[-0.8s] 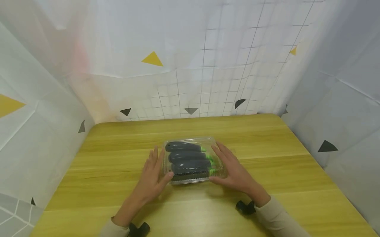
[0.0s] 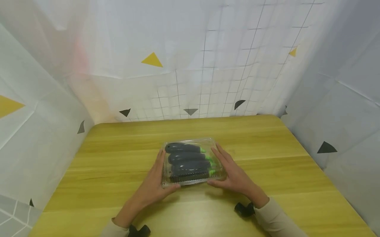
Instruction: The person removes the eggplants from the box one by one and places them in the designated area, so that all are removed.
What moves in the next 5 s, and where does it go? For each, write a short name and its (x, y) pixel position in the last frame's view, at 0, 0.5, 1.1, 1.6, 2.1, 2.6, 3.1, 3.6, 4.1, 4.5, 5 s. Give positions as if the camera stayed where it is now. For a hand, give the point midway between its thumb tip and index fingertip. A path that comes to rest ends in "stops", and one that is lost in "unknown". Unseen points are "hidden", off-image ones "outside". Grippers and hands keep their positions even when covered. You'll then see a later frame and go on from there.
left hand: (176, 168) (175, 168) (174, 168) (174, 168) (171, 169) (171, 169) stops

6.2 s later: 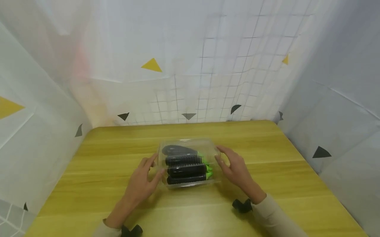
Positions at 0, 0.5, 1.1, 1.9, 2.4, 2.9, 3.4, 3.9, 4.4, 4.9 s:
clear plastic hinged box lid: (188, 149) (187, 142) (188, 133) (188, 127) (188, 124) (186, 124) (185, 127) (185, 132) (185, 134) (185, 135)
left hand: (165, 161) (162, 151) (163, 144) (165, 137) (166, 134) (166, 133) (165, 133) (165, 135) (165, 137) (165, 139)
right hand: (220, 153) (221, 147) (221, 140) (220, 131) (219, 130) (218, 129) (216, 131) (215, 135) (215, 138) (215, 139)

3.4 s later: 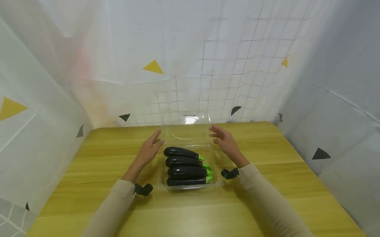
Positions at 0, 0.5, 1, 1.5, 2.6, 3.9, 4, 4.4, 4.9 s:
clear plastic hinged box lid: (186, 128) (186, 133) (186, 135) stops
left hand: (166, 134) (166, 136) (166, 138) (166, 139) (165, 151) (166, 161) stops
right hand: (216, 132) (215, 136) (215, 139) (215, 140) (211, 136) (200, 164) (199, 165) (199, 169) (198, 172)

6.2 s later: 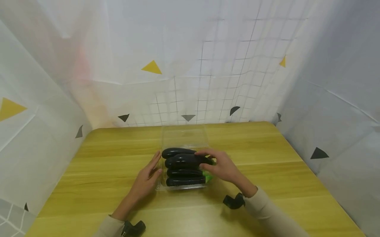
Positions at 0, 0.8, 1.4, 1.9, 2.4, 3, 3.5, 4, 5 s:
dark eggplant with green stem: (192, 161) (198, 151) (200, 145) (204, 141) (207, 138) (209, 136) (211, 133) (214, 132) (219, 130)
right hand: (201, 161) (207, 152) (209, 146) (213, 142) (215, 139) (218, 136) (220, 133) (223, 132) (228, 130)

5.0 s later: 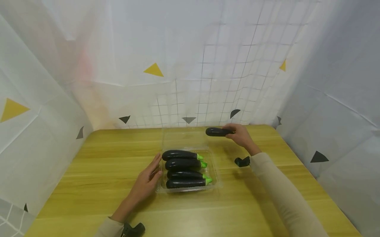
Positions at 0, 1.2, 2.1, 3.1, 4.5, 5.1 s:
right hand: (228, 132) (231, 132) (231, 136) (227, 131) (206, 142) (199, 152)

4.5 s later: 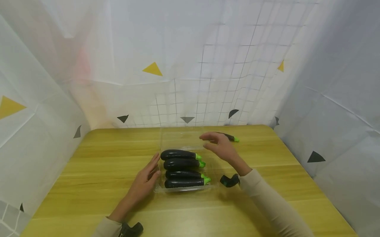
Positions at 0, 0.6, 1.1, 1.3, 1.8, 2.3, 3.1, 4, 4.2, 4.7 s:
dark eggplant with green stem: (183, 164) (183, 164) (183, 164) (183, 164) (183, 164) (184, 164) (184, 163) (186, 158) (187, 156) (190, 152)
right hand: (205, 141) (198, 152) (194, 157) (194, 159) (193, 162) (193, 165) (194, 163) (197, 157) (197, 155) (199, 152)

